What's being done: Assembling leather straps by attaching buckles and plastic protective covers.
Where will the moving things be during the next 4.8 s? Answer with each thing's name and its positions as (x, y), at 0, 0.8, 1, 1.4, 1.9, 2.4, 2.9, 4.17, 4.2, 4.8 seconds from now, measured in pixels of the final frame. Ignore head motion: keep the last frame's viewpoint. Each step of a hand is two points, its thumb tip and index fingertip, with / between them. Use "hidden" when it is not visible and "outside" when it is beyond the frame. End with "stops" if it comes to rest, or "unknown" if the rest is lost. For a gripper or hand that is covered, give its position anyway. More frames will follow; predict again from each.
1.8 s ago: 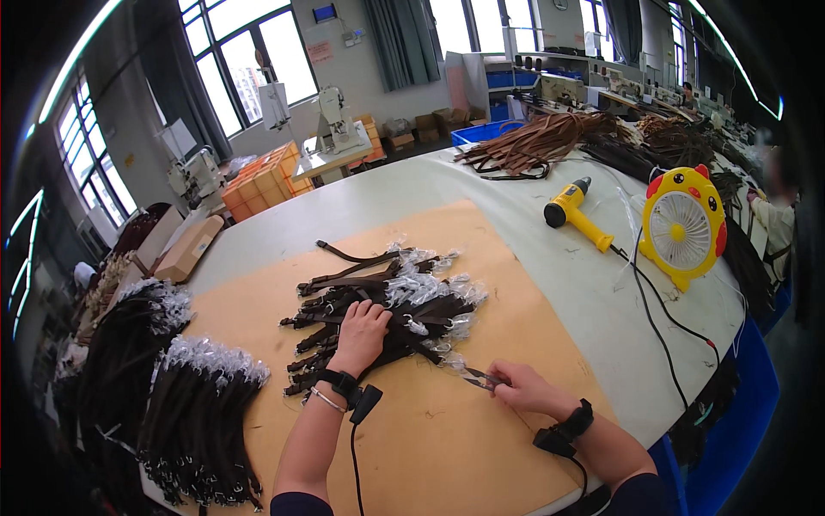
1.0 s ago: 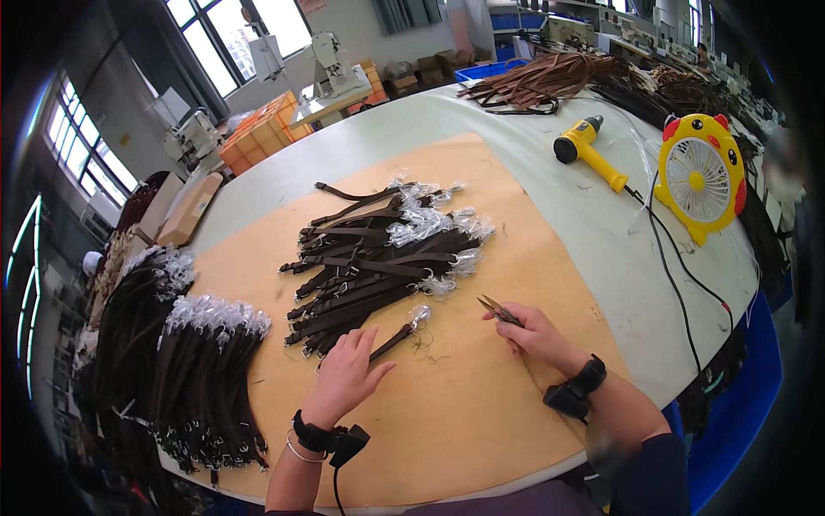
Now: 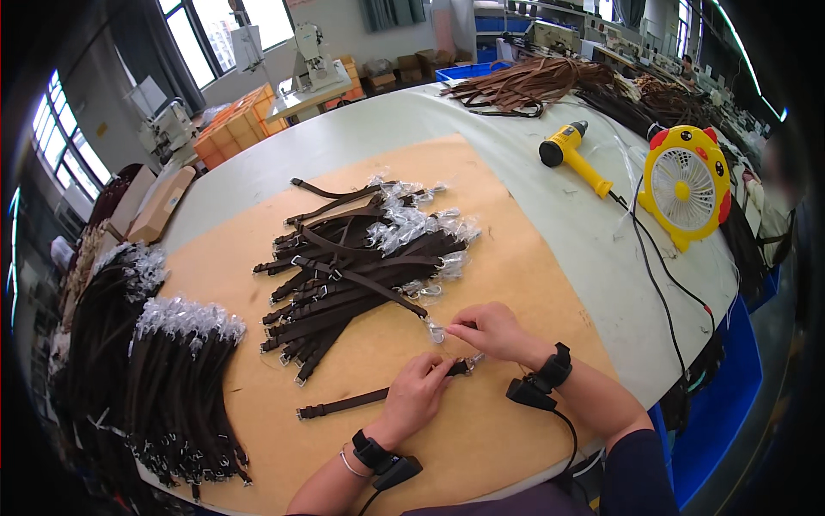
small metal thread snips: (454, 328) (482, 347) (477, 354) (465, 355) (467, 340) (471, 333) (464, 361) (458, 359) stops
left hand: (449, 382)/(452, 361) (445, 371)/(440, 354) (450, 368)/(444, 360) (440, 359)/(435, 356) (445, 362)/(441, 353) (447, 361)/(445, 357) (447, 361)/(444, 358) (440, 355)/(438, 354) stops
right hand: (448, 329)/(454, 329) (471, 353)/(471, 339) (467, 363)/(465, 346) (460, 365)/(459, 352) (453, 351)/(455, 350) (473, 346)/(471, 330) (474, 374)/(471, 361) (463, 372)/(461, 360) stops

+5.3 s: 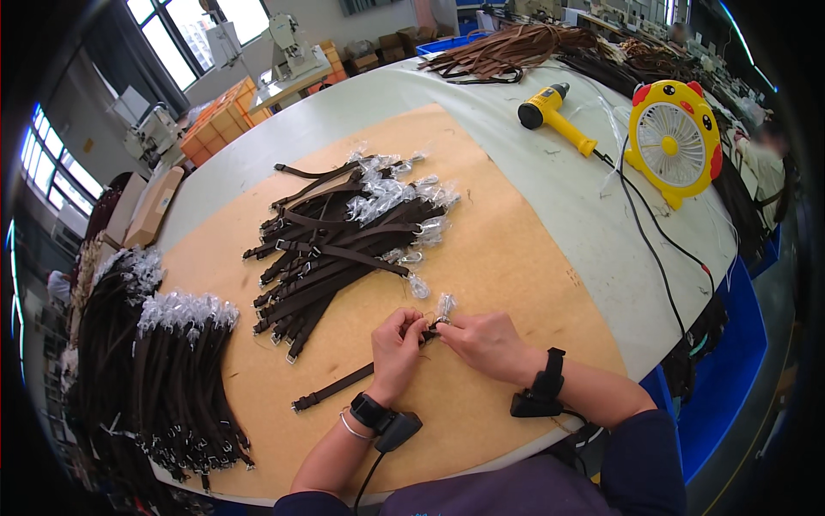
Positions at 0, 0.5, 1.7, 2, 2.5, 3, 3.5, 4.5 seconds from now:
small metal thread snips: (440, 329) (457, 307) (448, 334) (456, 325) (461, 338) (455, 343) (448, 345) (467, 334)
left hand: (424, 320)/(423, 320) (408, 334)/(402, 315) (425, 342)/(425, 335) (444, 344)/(440, 332) (437, 340)/(432, 343) (437, 340)/(431, 343) (431, 346)/(424, 348) (424, 347)/(421, 331)
right hand: (447, 339)/(452, 335) (449, 313)/(456, 294) (440, 342)/(442, 333) (443, 332)/(444, 328) (468, 342)/(463, 328) (464, 352)/(461, 339) (461, 354)/(460, 342) (460, 349)/(456, 325)

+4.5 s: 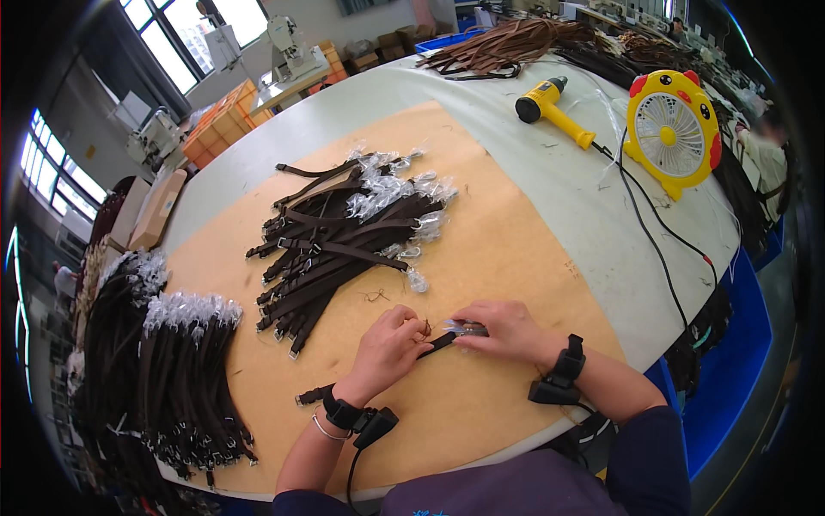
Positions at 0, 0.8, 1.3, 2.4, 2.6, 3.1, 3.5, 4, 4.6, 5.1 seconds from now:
small metal thread snips: (467, 329) (447, 340) (450, 340) hidden hidden hidden hidden (484, 285) (415, 300) (465, 330)
dark leather strap with wrapped clasp: (351, 252) (351, 252) (351, 252) (349, 264) (383, 270) (375, 288) (364, 346) (363, 360) (376, 365) (370, 360)
left hand: (424, 342)/(420, 327) (426, 336)/(426, 335) (408, 325)/(407, 322) (396, 278)/(380, 254) (393, 270)/(377, 241) (404, 277)/(391, 273) (404, 324)/(392, 335) (408, 339)/(398, 332) (430, 349)/(421, 340) (424, 333)/(420, 332)
right hand: (460, 344)/(456, 320) (459, 348)/(455, 336) (454, 349)/(455, 337) (439, 253)/(432, 244) (451, 267)/(447, 267) (471, 251)/(474, 252) (472, 296)/(472, 299) (471, 290)/(474, 281) (411, 313)/(413, 298) (461, 340)/(460, 327)

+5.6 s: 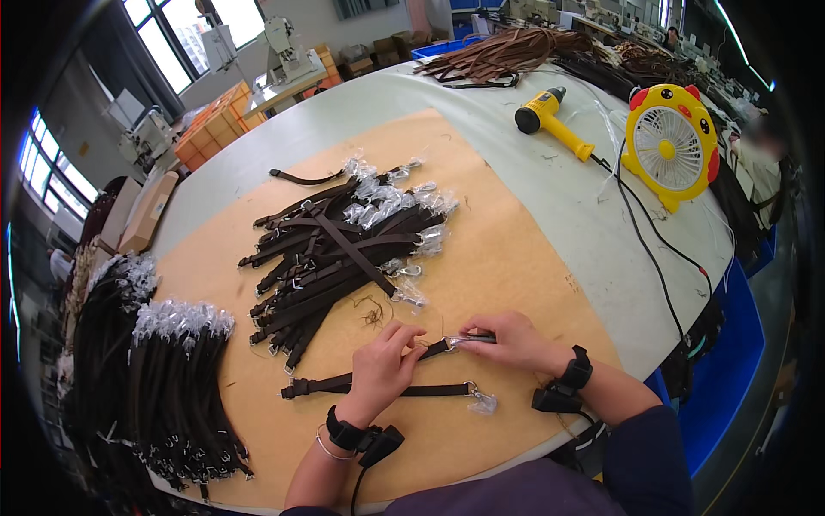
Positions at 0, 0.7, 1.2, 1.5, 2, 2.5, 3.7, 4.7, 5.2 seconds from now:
small metal thread snips: (474, 338) (474, 338) (451, 344) (446, 345) (445, 345) (441, 348) (470, 332) (450, 352) (451, 346)
left hand: (421, 347)/(417, 335) (400, 343)/(394, 333) (424, 346)/(427, 343) (425, 346)/(429, 345) (424, 345)/(425, 344) (427, 343)/(423, 341) (393, 326)/(395, 310) (437, 365)/(431, 360) (441, 358)/(439, 349)
right hand: (465, 347)/(464, 334) (466, 345)/(465, 333) (456, 350)/(454, 338) (456, 351)/(457, 343) (457, 352)/(460, 345) (452, 355)/(454, 347) (459, 347)/(463, 334) (453, 362)/(447, 349) (444, 354)/(443, 345)

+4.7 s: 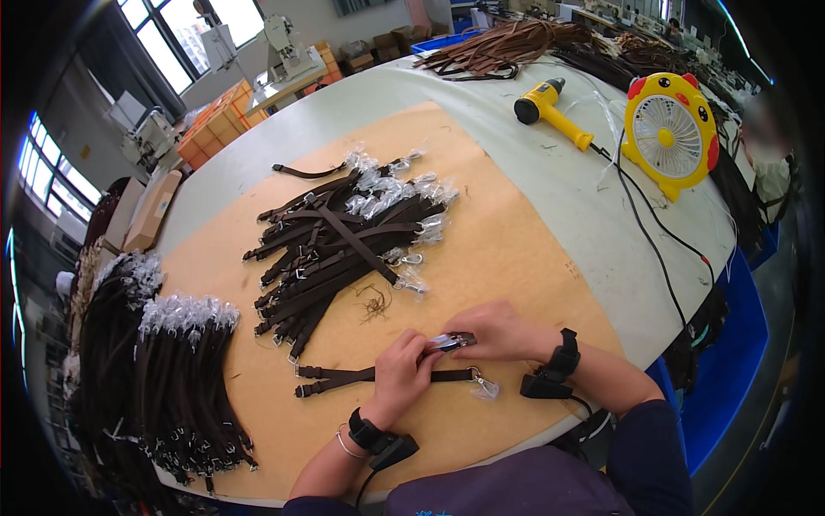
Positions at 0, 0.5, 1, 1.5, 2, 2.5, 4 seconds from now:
small metal thread snips: (451, 341) (452, 335) (455, 337) (454, 338) (449, 339) (449, 339) (475, 316)
dark leather strap with wrapped clasp: (376, 372) (378, 371) (378, 370) (377, 370) (375, 370) (372, 370) (386, 387)
dark leather strap with wrapped clasp: (358, 245) (358, 245) (358, 245) (358, 245) (358, 245) (358, 245) (375, 354)
left hand: (439, 354)/(433, 349) (443, 347)/(441, 338) (437, 339)/(434, 337) (438, 338)/(435, 337) (434, 342)/(429, 340) (427, 334)/(423, 334) (395, 356)/(407, 331)
right hand: (455, 351)/(449, 337) (445, 343)/(445, 334) (466, 340)/(466, 328) (464, 344)/(469, 336) (463, 344)/(460, 334) (461, 344)/(458, 334) (470, 323)/(473, 313)

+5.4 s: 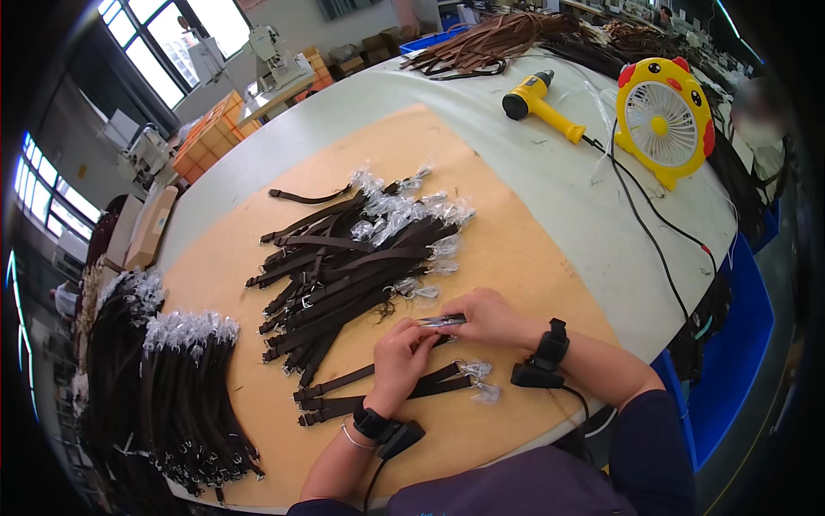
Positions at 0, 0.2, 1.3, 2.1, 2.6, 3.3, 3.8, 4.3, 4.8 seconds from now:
small metal thread snips: (443, 320) (447, 297) (449, 331) (445, 338) (450, 335) (447, 341) (466, 315) (466, 335) (454, 337)
left hand: (436, 338)/(434, 332) (432, 336)/(428, 333) (427, 334)/(422, 334) (420, 329)/(415, 327) (426, 337)/(427, 333) (430, 337)/(428, 336) (399, 322)/(393, 314) (426, 355)/(417, 348) (440, 351)/(431, 341)
right hand: (443, 330)/(442, 318) (441, 309)/(442, 297) (458, 340)/(462, 331) (453, 345)/(451, 336) (459, 344)/(455, 331) (458, 348)/(455, 339) (456, 332)/(457, 315) (464, 341)/(467, 330) (463, 343)/(460, 331)

